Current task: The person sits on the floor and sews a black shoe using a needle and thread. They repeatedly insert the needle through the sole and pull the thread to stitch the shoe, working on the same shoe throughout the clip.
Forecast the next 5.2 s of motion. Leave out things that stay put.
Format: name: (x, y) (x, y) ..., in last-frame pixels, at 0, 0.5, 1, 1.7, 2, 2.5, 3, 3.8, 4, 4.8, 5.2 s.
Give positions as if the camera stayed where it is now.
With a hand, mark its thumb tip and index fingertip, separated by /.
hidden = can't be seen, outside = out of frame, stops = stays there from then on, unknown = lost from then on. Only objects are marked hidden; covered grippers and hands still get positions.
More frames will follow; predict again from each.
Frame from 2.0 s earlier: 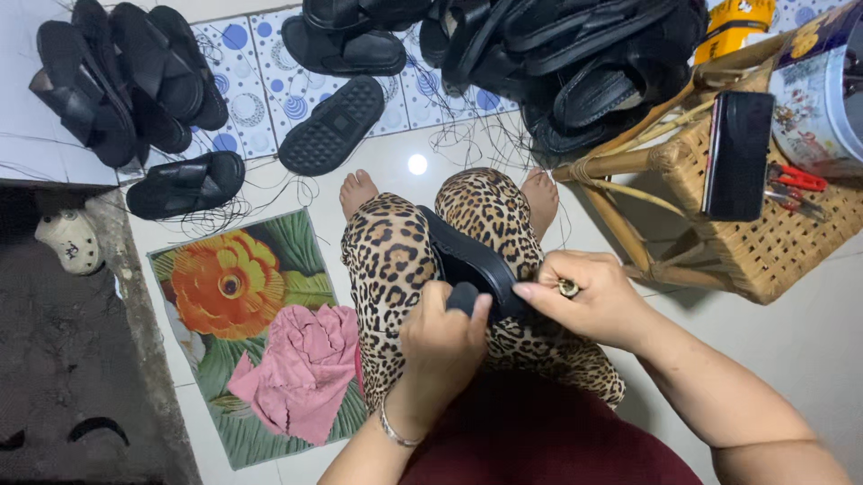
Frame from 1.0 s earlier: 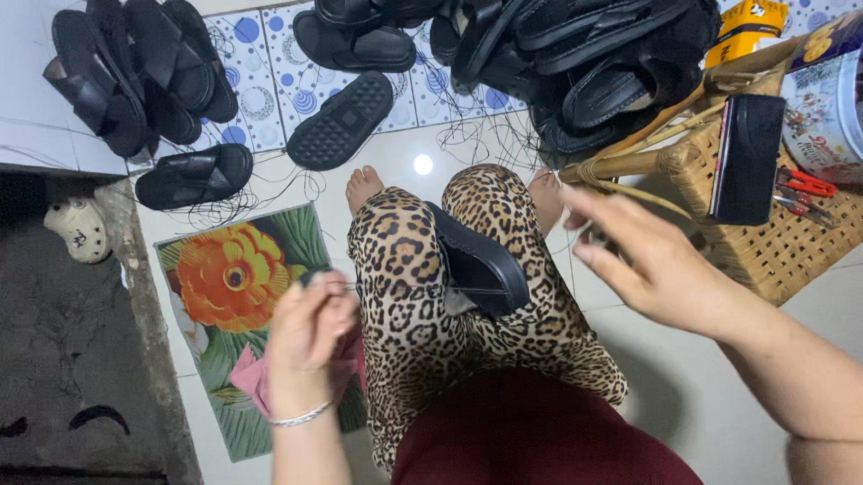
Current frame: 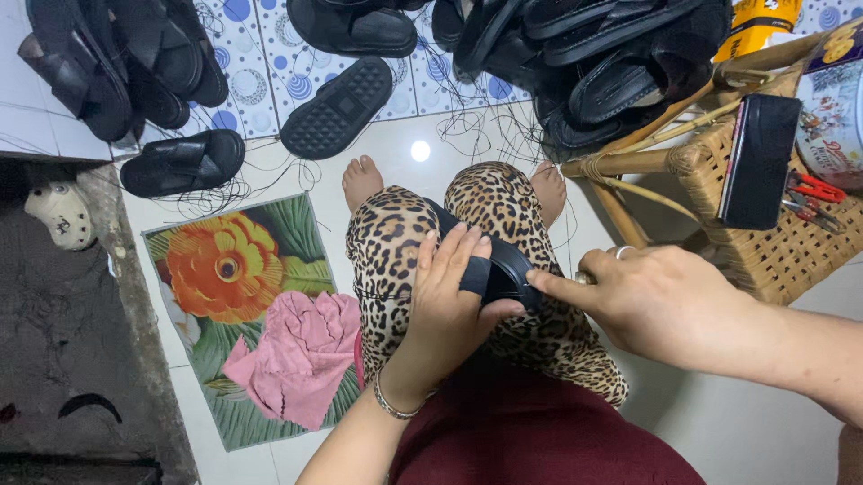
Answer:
sewing awl needle: (577, 280) (525, 291) (539, 287) (641, 286) (610, 303) (738, 218) (855, 140) (589, 278) (574, 263) (553, 281) (548, 287)
black sewing thread: (494, 304) (495, 304) (496, 304) (566, 289) (551, 280) (492, 312) (579, 257) (535, 300) (532, 286) (413, 291) (486, 298)
left hand: (524, 310)/(486, 243) (521, 313)/(484, 241) (501, 335)/(499, 337) (462, 279)/(459, 239) (490, 288)/(480, 251) (494, 326)/(494, 299) (317, 294)/(313, 276) (496, 280)/(468, 318) (495, 273)/(468, 309) (305, 285)/(296, 299) (498, 306)/(457, 260)
right hand: (617, 307)/(539, 278) (531, 295)/(530, 283) (542, 304)/(538, 275) (654, 310)/(608, 265) (579, 282)/(587, 307) (507, 320)/(495, 314) (823, 126)/(840, 106) (565, 257)/(560, 291) (552, 238)/(552, 273) (577, 306)/(535, 267) (581, 296)/(526, 281)

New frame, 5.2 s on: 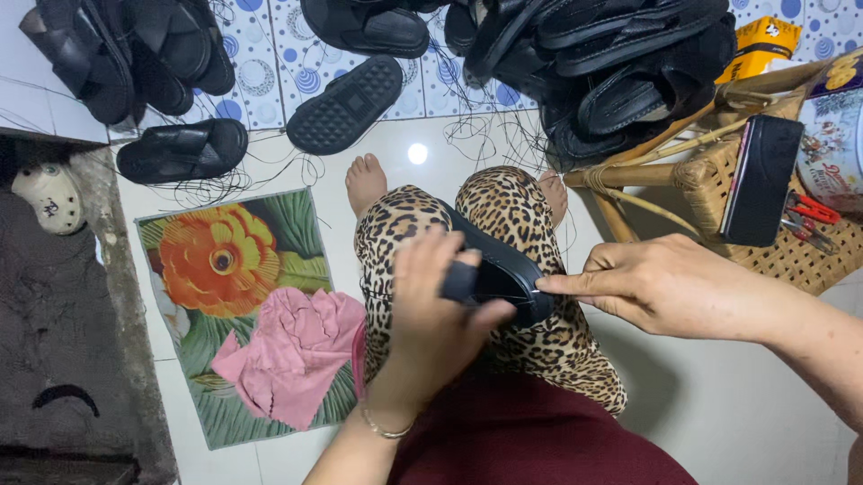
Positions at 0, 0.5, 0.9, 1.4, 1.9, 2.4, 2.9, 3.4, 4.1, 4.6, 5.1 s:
black cross-strap sandal: (499, 269) (499, 266) (498, 262) (497, 269) (507, 278) (500, 274) (500, 274) (500, 274) (495, 265) (476, 252) (502, 273)
sewing awl needle: (560, 291) (568, 285) (538, 289) (541, 293) (652, 265) (605, 303) (642, 252) (621, 257) (590, 265) (575, 307) hidden
black sewing thread: (502, 298) (505, 296) (507, 295) (507, 294) (580, 282) (561, 314) (574, 253) (574, 248) (538, 301) (510, 300) (462, 294)
left hand: (513, 306)/(473, 259) (536, 309)/(500, 245) (513, 313)/(489, 286) (494, 302)/(498, 291) (493, 282)/(488, 291) (480, 292)/(482, 274) (425, 289)/(426, 277) (430, 299)/(441, 282) (502, 283)/(475, 325) (509, 297)/(507, 302) (408, 305)/(422, 317)
right hand: (593, 300)/(539, 284) (600, 302)/(542, 280) (551, 300)/(571, 286) (555, 301)/(548, 284) (629, 287)/(593, 250) (586, 328)/(590, 349) (612, 222)/(606, 230) (674, 167)/(682, 161) (558, 265)/(559, 283) (518, 310)/(530, 312) (530, 299)/(516, 248)

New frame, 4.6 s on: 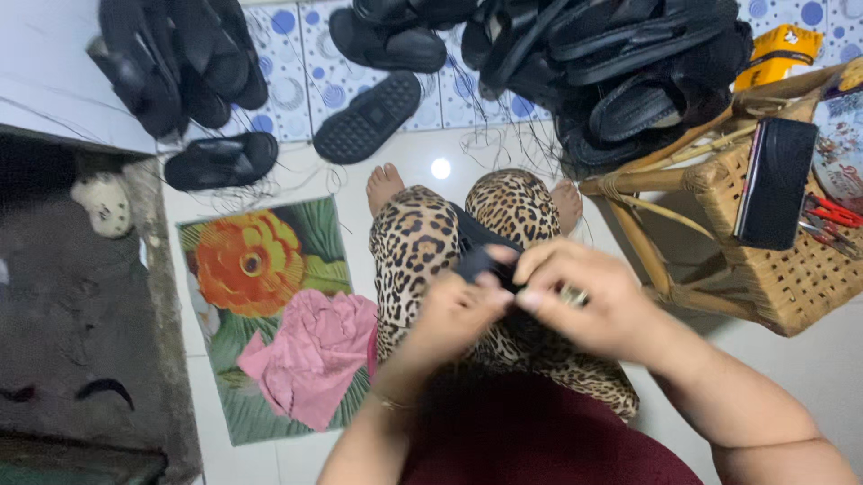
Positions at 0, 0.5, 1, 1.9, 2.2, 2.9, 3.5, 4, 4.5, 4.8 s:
black cross-strap sandal: (480, 242) (507, 265) (505, 265) (502, 257) (501, 256) (497, 254) (497, 255) stops
sewing awl needle: (572, 294) hidden hidden (583, 312) (598, 307) (555, 317) (558, 318) (669, 305) (625, 309) (631, 346)
black sewing thread: (512, 290) (470, 287) (420, 322) hidden hidden (518, 324) (526, 317) (591, 309) (567, 308) (578, 345)
left hand: (514, 288)/(511, 294) (419, 297)/(432, 309) (334, 346)/(342, 348) (542, 342)/(503, 273) (548, 340)/(507, 270) (549, 348)/(507, 289) (519, 333)/(524, 327) (498, 317)/(505, 284) (514, 307)/(522, 283) (485, 306)/(481, 281)
right hand: (518, 296)/(530, 298) (534, 292)/(521, 244) (517, 327)/(531, 285) (601, 330)/(551, 309) (635, 333)/(557, 306) (558, 326)/(557, 309) (567, 336)/(555, 304) (682, 318)/(631, 276) (590, 326)/(596, 347) (602, 362)/(575, 363)

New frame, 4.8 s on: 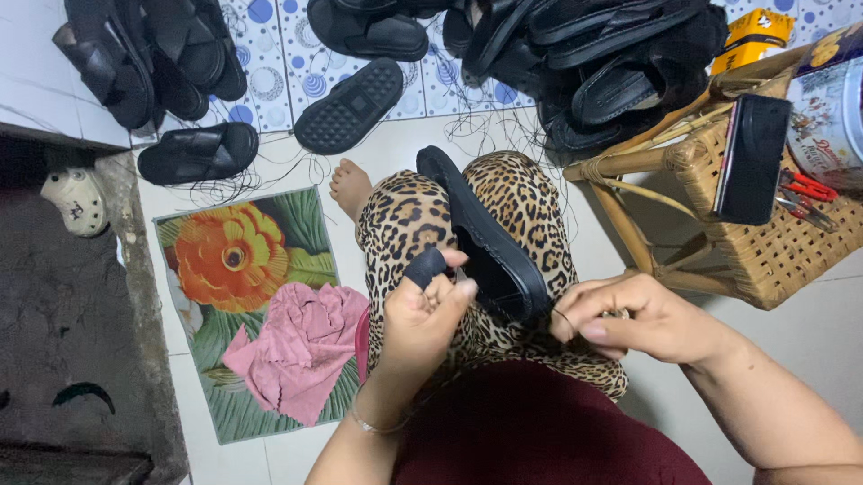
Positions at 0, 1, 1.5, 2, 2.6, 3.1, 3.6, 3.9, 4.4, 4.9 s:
black cross-strap sandal: (485, 236) (485, 242) (482, 226) (482, 226) (483, 218) (487, 227) (482, 221) (483, 218) (478, 213) (475, 210)
sewing awl needle: (614, 315) (579, 299) (587, 302) (601, 308) (558, 248) (572, 250) (564, 314) (568, 311) (584, 299) (528, 306)
black sewing thread: (562, 318) (494, 299) (540, 251) (531, 275) (490, 310) (460, 328) (511, 321) hidden hidden hidden
left hand: (469, 285)/(464, 261) (428, 319)/(465, 330) (316, 257)/(345, 292) (530, 334)/(520, 288) (435, 325)/(416, 306) (408, 329)/(409, 337) (532, 340)/(492, 268) (535, 331)/(503, 264) stops
right hand: (586, 333)/(560, 336) (552, 318)/(529, 265) (568, 242)/(562, 279) (561, 314)/(531, 317) (524, 253)/(521, 215) (544, 257)/(538, 209) (578, 334)/(540, 310) (577, 320)/(545, 304) (577, 315)/(545, 309) (538, 308)/(526, 301)

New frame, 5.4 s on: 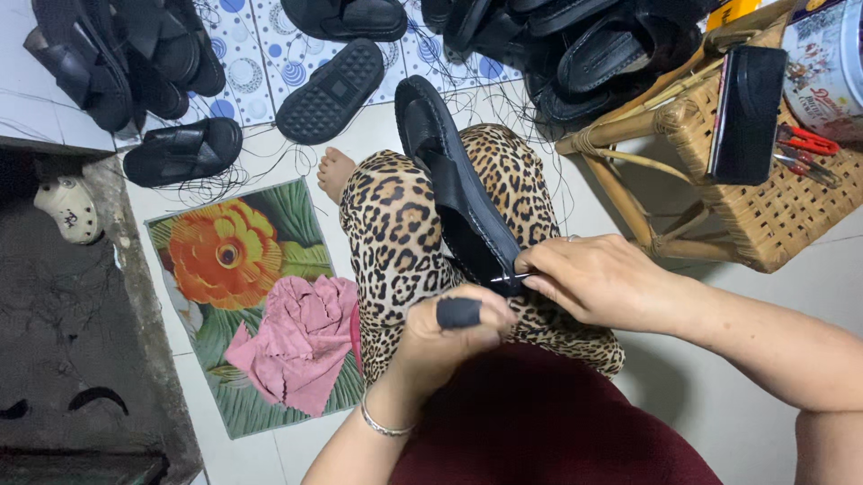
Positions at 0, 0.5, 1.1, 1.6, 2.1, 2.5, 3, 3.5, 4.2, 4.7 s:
sewing awl needle: (523, 276) (523, 275) (524, 275) (614, 261) (584, 261) (567, 302) (742, 193) (569, 271) (566, 247) (554, 259)
black sewing thread: (499, 288) (497, 282) (492, 280) (557, 262) (517, 277) (479, 280) (437, 272) (505, 309) (513, 271) (499, 278)
left hand: (507, 333)/(504, 324) (507, 302)/(497, 285) (483, 288)/(490, 268) (490, 278)/(489, 243) (480, 270)/(482, 246) (462, 287)/(447, 248) (315, 278)/(323, 263) (532, 368)/(532, 362) (485, 259)/(459, 297) (506, 324)/(487, 326)
right hand: (529, 278)/(528, 271) (525, 281)/(521, 267) (531, 285)/(523, 271) (638, 275)/(585, 249) (553, 254)/(562, 298) (521, 301)/(499, 297) (737, 156)/(729, 172) (533, 276)/(520, 244) (543, 229)/(541, 268) (516, 274)/(501, 242)

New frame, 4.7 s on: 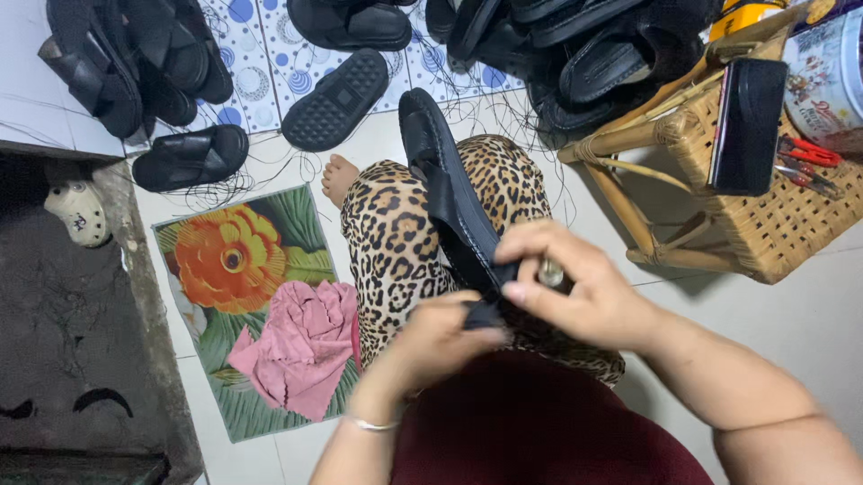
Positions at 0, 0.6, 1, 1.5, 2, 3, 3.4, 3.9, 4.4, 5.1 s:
black cross-strap sandal: (456, 197) (452, 199) (452, 193) (445, 193) (445, 190) (461, 174) (458, 181) stops
sewing awl needle: (550, 272) (546, 278) (562, 269) (530, 271) (516, 279) (559, 231) (517, 277) (512, 278) (606, 261) (529, 279)
black sewing thread: (496, 290) (461, 291) hidden hidden hidden (429, 275) (458, 284) (480, 284) (481, 285) hidden
left hand: (504, 335)/(486, 336) (431, 286)/(394, 255) (508, 302)/(463, 251) (504, 301)/(464, 246) (502, 303)/(464, 246) (341, 298)/(333, 305) (483, 288)/(481, 300) (468, 287)/(471, 287) (467, 294)/(468, 274) (502, 300)/(459, 240)
right hand: (512, 287)/(498, 255) (560, 292)/(513, 277) (597, 282)/(520, 275) (540, 287)/(515, 287) (531, 287)/(522, 282) (552, 236)/(544, 220) (522, 285)/(525, 275) (516, 284)/(521, 277) (610, 274)/(575, 251) (540, 288)/(517, 276)

